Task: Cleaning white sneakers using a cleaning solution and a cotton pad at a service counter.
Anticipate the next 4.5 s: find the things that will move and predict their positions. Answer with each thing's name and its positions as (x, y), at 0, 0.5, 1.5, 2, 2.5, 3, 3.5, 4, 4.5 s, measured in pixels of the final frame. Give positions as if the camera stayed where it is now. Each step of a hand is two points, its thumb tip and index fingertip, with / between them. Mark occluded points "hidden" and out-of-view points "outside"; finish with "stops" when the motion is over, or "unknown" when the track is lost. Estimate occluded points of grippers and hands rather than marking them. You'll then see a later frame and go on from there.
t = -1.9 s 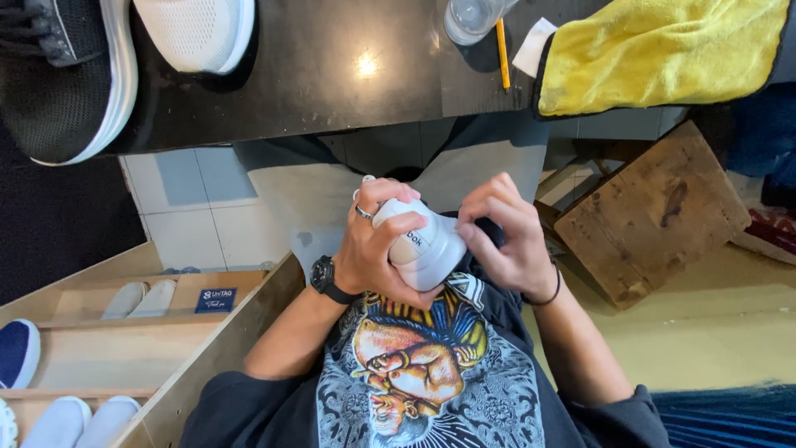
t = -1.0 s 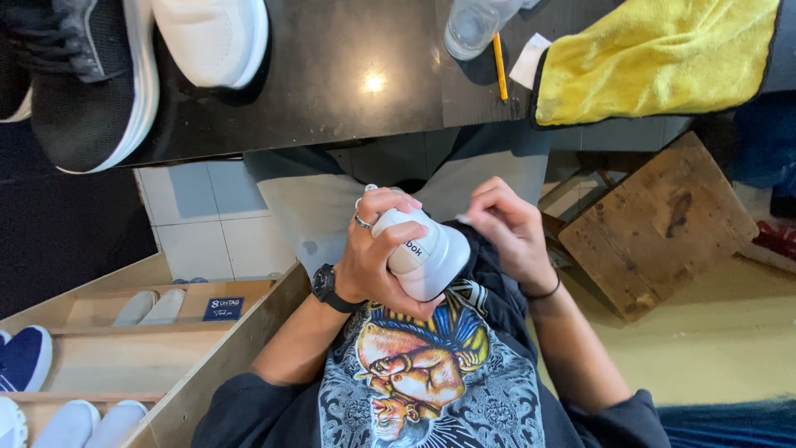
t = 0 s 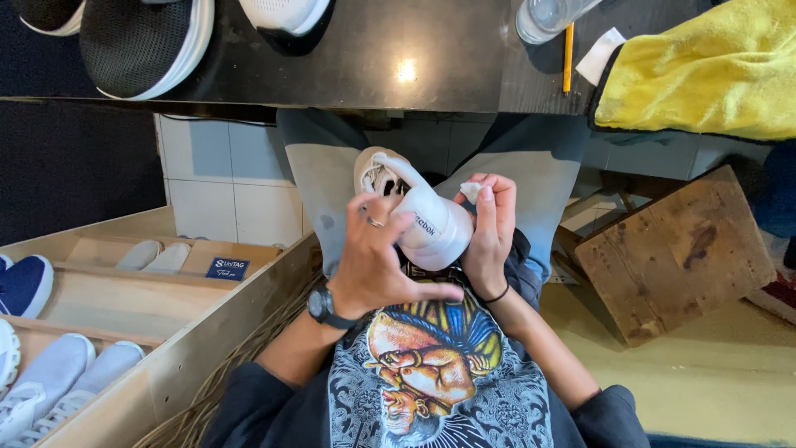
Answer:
white Reebok sneaker: (417, 214) (531, 242) (554, 222) (547, 222) (552, 222) (561, 222) (561, 220) (568, 223) (574, 225)
small white cotton pad: (470, 192) (587, 252) hidden hidden (567, 249) (579, 254) hidden hidden hidden
left hand: (461, 293)/(413, 224) (501, 327)/(512, 261) (521, 319)/(545, 240) (518, 319)/(540, 239) (531, 317)/(554, 233) (548, 314)/(567, 231) (554, 312)/(572, 232) (563, 313)/(582, 234) (563, 316)/(585, 234)
right hand: (490, 188)/(479, 186) (613, 258)/(604, 250) (561, 255)/(559, 263) (547, 272)/(545, 277) (576, 248)/(568, 250) (586, 250)/(583, 256) (575, 259)/(573, 269) (573, 276)/(568, 282) (573, 280)/(573, 287)

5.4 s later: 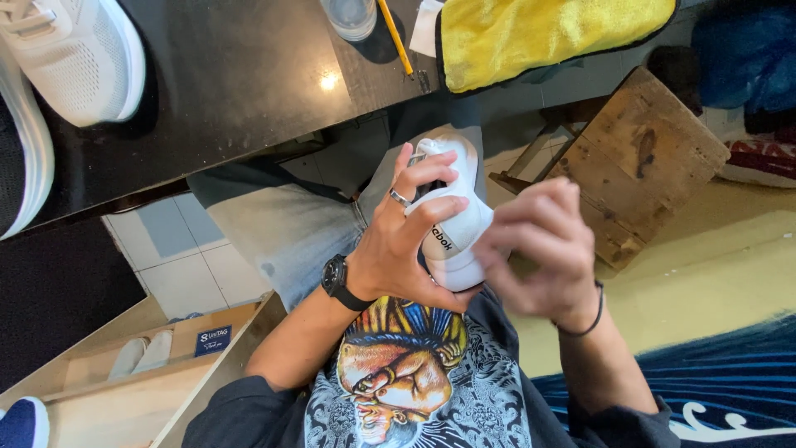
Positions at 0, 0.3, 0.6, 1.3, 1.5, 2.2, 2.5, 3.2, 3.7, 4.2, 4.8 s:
white Reebok sneaker: (451, 209) (454, 208) (455, 210) (448, 213) (436, 207) (419, 206) (419, 205) (417, 201) (402, 207) (396, 208) (395, 208)
small white cotton pad: hidden hidden (487, 233) (496, 203) (475, 200) hidden hidden hidden (428, 208) hidden hidden
left hand: (480, 295)/(464, 208) (483, 298)/(466, 207) (480, 296)/(468, 210) (471, 301)/(453, 199) (465, 289)/(450, 202) (441, 291)/(426, 202) (438, 284)/(427, 201) (433, 279)/(425, 198) (409, 287)/(402, 209) (398, 297)/(395, 223) (395, 298)/(392, 223)
right hand: (480, 239)/(487, 244) (485, 236)/(489, 239) (486, 237)/(491, 239) (504, 209)/(499, 206) (484, 207)/(488, 200) (437, 246)/(440, 243) (425, 261)/(426, 264) (419, 254)/(421, 253) (433, 204)/(430, 204) (405, 238)/(407, 235) (404, 235)/(407, 235)

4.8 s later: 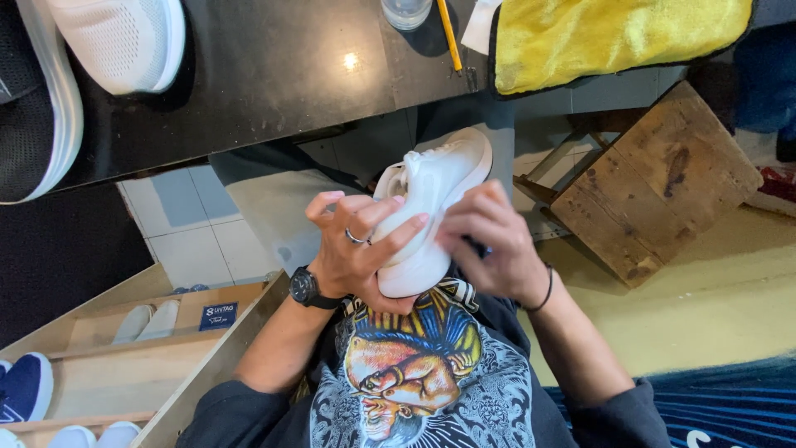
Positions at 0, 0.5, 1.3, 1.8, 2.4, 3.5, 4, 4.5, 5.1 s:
white Reebok sneaker: (430, 208) (434, 207) (448, 202) (454, 201) (454, 209) (433, 205) (451, 203) (460, 200) (469, 201)
left hand: (420, 300)/(426, 224) (429, 292)/(439, 220) (453, 286)/(456, 207) (466, 285)/(470, 202) (461, 288)/(465, 206) (436, 298)/(442, 213) (457, 293)/(458, 206) (472, 287)/(472, 202) (489, 283)/(490, 196)
right hand: (438, 237)/(440, 237) (443, 241)/(447, 242) (447, 263)/(445, 262) (464, 251)/(467, 256) (495, 210)/(491, 216) (438, 241)/(445, 243) (465, 235)/(468, 237) (453, 260)/(453, 260) (475, 252)/(478, 255)

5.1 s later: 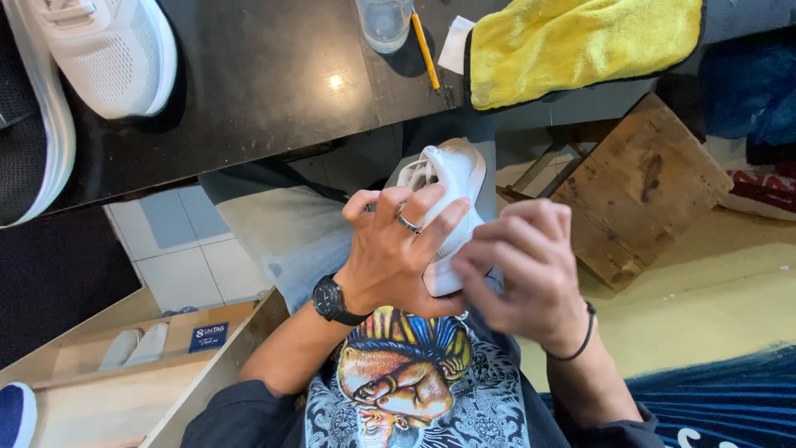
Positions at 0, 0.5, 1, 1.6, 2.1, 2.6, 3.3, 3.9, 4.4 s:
white Reebok sneaker: (449, 209) (446, 211) (443, 214) (442, 216) (427, 208) (426, 206) (426, 209) (423, 207) (419, 206)
small white cotton pad: hidden hidden hidden (479, 219) (432, 267) hidden hidden (453, 232) (444, 237)
left hand: (472, 286)/(468, 203) (471, 287)/(463, 206) (462, 290)/(460, 209) (455, 286)/(450, 206) (438, 279)/(433, 201) (434, 274)/(428, 197) (435, 273)/(429, 196) (430, 271)/(420, 197) (426, 272)/(416, 195)
right hand: (457, 257)/(460, 260) (456, 258)/(457, 265) (468, 239)/(470, 244) (486, 217)/(485, 218) (428, 267)/(434, 264) (455, 238)/(455, 246) (460, 244)/(459, 244) (458, 240)/(458, 231) (450, 250)/(450, 240)

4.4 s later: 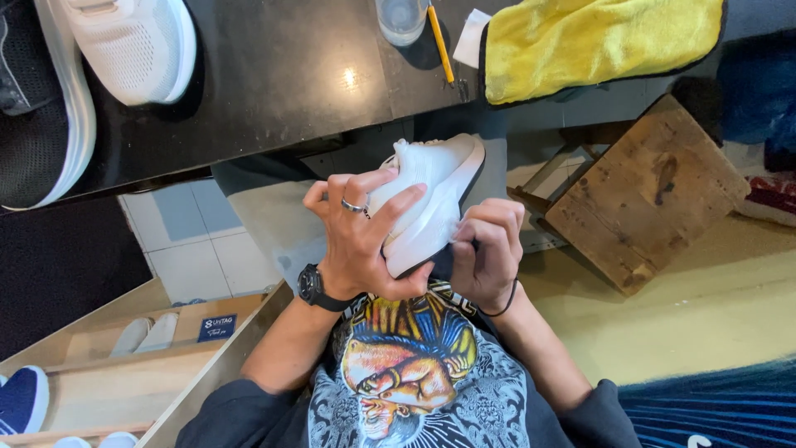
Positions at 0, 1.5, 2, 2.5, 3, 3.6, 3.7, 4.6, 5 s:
white Reebok sneaker: (429, 199) (438, 203) (442, 200) (452, 198) (475, 193) (470, 192) (468, 193) (438, 194) (419, 197)
small white cotton pad: (454, 230) hidden hidden hidden hidden hidden hidden hidden (433, 236)
left hand: (435, 266)/(426, 188) (457, 267)/(447, 187) (462, 261)/(455, 180) (477, 255)/(470, 172) (502, 238)/(484, 158) (496, 230)/(476, 156) (503, 250)/(476, 156) (453, 241)/(440, 171) (430, 246)/(421, 175)
right hand: (459, 243)/(459, 234) (445, 272)/(448, 265) (466, 259)/(463, 251) (487, 253)/(481, 243) (523, 221)/(528, 220) (510, 230)/(511, 211) (490, 243)/(485, 234) (471, 227)/(471, 219) (444, 240)/(443, 228)

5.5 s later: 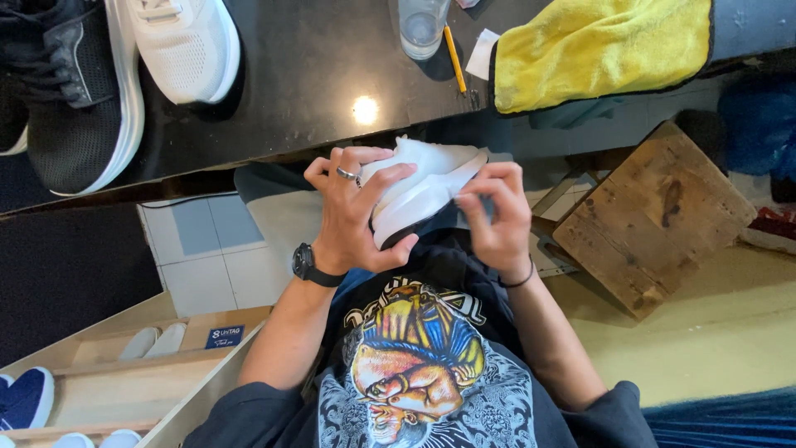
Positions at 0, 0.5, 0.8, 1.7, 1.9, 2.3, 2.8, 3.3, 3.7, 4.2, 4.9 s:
small white cotton pad: (454, 199) (471, 179) (431, 206) (457, 91) outside outside outside outside outside (485, 134) (424, 220)
clear plastic solution bottle: (423, 25) (423, 25) (423, 25) (423, 25) (423, 25) (383, 12) (464, 10) (462, 37) (419, 16) (414, 32) (414, 32)
left hand: (422, 237)/(420, 168) (420, 236)/(439, 184) (423, 209)/(427, 204) (392, 195)/(414, 203) (377, 188)/(408, 207) (377, 193)/(407, 204) (379, 203)/(408, 208) (376, 204)/(407, 206) (420, 265)/(411, 195) (409, 251)/(401, 195) (402, 257)/(402, 189)
right hand: (464, 192)/(465, 194) (479, 184)/(483, 179) (443, 212)/(436, 208) (475, 81)/(469, 67) outside outside outside (457, 26)/outside (392, 30)/outside (507, 128)/(501, 141) (424, 217)/(428, 220)

